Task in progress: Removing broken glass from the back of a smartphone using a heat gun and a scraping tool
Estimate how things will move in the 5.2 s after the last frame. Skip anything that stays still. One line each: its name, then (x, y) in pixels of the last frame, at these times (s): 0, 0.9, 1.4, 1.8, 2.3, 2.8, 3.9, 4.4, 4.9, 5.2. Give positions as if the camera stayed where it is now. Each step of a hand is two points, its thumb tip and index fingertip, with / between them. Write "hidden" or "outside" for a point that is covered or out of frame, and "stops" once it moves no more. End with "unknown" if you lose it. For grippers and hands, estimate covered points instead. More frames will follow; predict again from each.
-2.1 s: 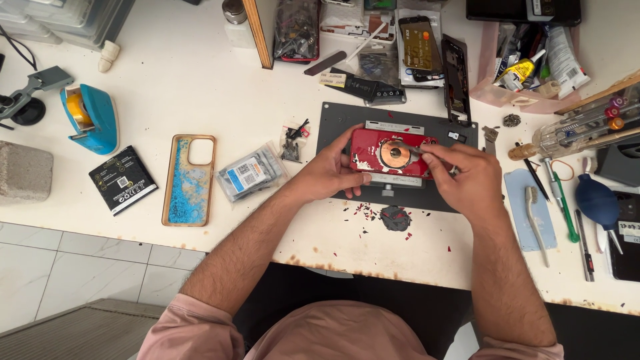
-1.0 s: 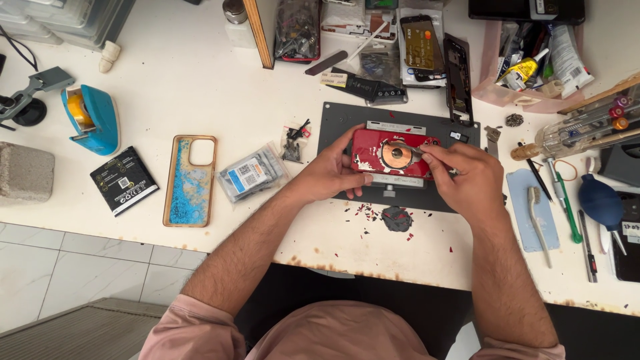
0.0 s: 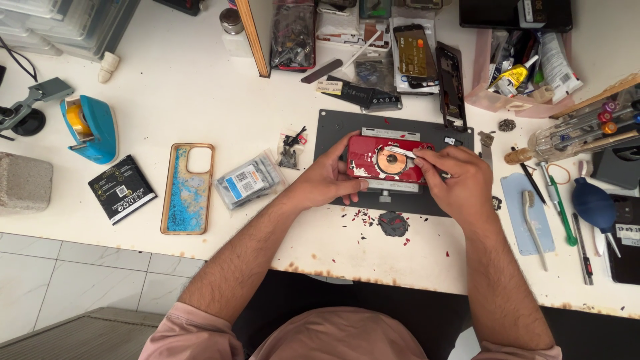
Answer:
thin metal scraping tool: (414, 156) (417, 157) (416, 156) (418, 154) (415, 156) (389, 149) (399, 217) (406, 159) (413, 102) (442, 100)
left hand: (366, 190)/(359, 135) (367, 189)/(360, 135) (367, 189)/(360, 133) (366, 190)/(360, 135) (366, 190)/(359, 135) (365, 190)/(360, 136) (358, 179)/(353, 134) (336, 157)/(336, 170) (373, 190)/(382, 199) (369, 179)/(367, 204)
right hand: (419, 159)/(417, 153) (420, 161)/(418, 154) (421, 159)/(418, 154) (426, 159)/(423, 153) (420, 159)/(418, 152) (394, 154)/(390, 141) (413, 222)/(399, 213) (421, 188)/(421, 196) (411, 130)/(427, 136) (417, 140)/(442, 138)

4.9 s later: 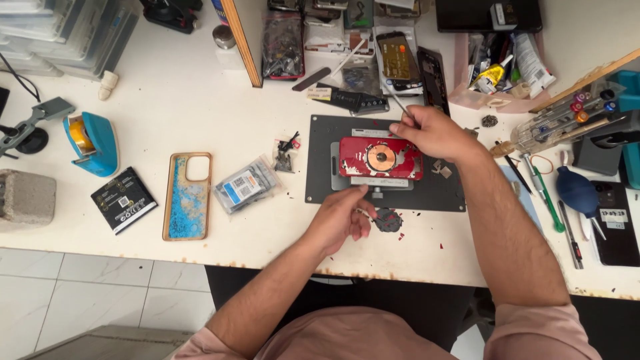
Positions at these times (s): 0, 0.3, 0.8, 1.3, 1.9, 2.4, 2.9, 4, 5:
thin metal scraping tool: (398, 102) (424, 98) (444, 127) (423, 139) (398, 154) (420, 195) (408, 179) (406, 173) (405, 169)
left hand: (365, 186)/(374, 194) (360, 175)/(360, 200) (358, 138)/(360, 154) (353, 140)/(358, 153) (354, 142)/(358, 153) (353, 139)/(356, 143) (355, 140)/(358, 138) stops
right hand: (398, 128)/(413, 133) (404, 137)/(427, 134) (405, 154)/(430, 159) (408, 167)/(430, 177) (392, 184)/(411, 182) (403, 224)/(430, 231) (418, 190)/(422, 190) (416, 186)/(422, 187) (412, 182)/(415, 179)

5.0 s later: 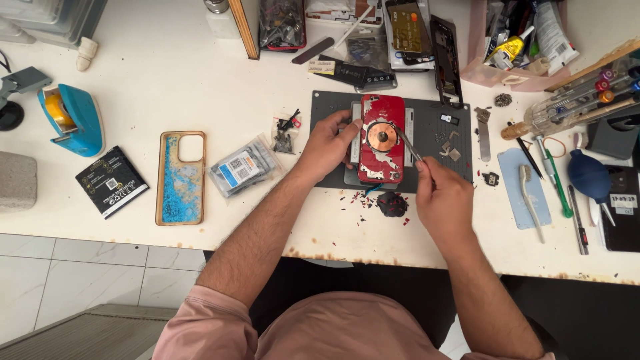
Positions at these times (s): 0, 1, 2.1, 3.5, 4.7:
thin metal scraping tool: (412, 150) (429, 159) (443, 209) (414, 145) (414, 144)
left hand: (359, 120)/(360, 116) (360, 115)/(358, 111) (357, 115)/(357, 119) (366, 131)/(363, 134) (366, 133)/(364, 131)
right hand: (420, 164)/(422, 161) (442, 174)/(438, 164) (459, 220)/(454, 213) (427, 171)/(419, 151) (427, 159)/(419, 147)

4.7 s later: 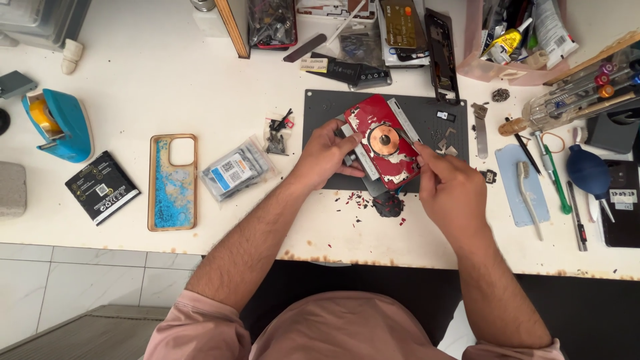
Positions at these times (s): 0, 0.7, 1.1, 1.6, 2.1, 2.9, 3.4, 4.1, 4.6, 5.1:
thin metal scraping tool: (411, 144) (414, 138) (417, 137) (416, 142) (413, 141) (412, 133) (421, 124) (427, 124) (420, 200) (436, 163)
right hand: (425, 159)/(416, 147) (429, 151)/(423, 143) (431, 144)/(427, 138) (430, 156)/(426, 148) (428, 154)/(422, 145) (423, 144)/(419, 136) (409, 135)/(408, 120) (415, 138)/(415, 131) (416, 211)/(413, 200) (442, 176)/(438, 171)

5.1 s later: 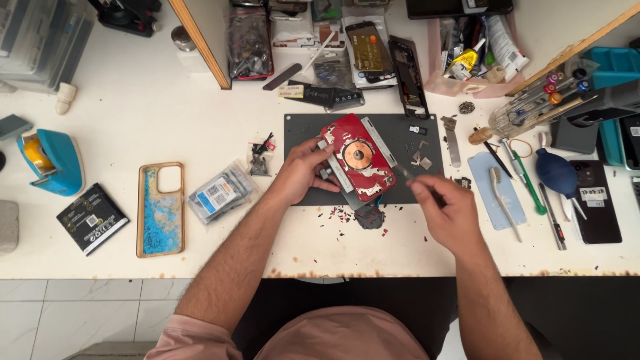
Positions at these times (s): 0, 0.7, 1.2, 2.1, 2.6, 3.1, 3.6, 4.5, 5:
thin metal scraping tool: (406, 174) (383, 157) (376, 152) (380, 155) (379, 155) (377, 152) (379, 153) (376, 151) (392, 151)
left hand: (335, 144)/(340, 145) (343, 160)/(340, 143) stops
right hand: (413, 185)/(409, 181) (400, 178)/(390, 161) (391, 179)/(380, 158) (397, 180)/(384, 159) (399, 181)/(384, 160) (395, 182)/(383, 159) (396, 177)/(384, 157) (396, 176)/(380, 157) (403, 162)/(406, 156)

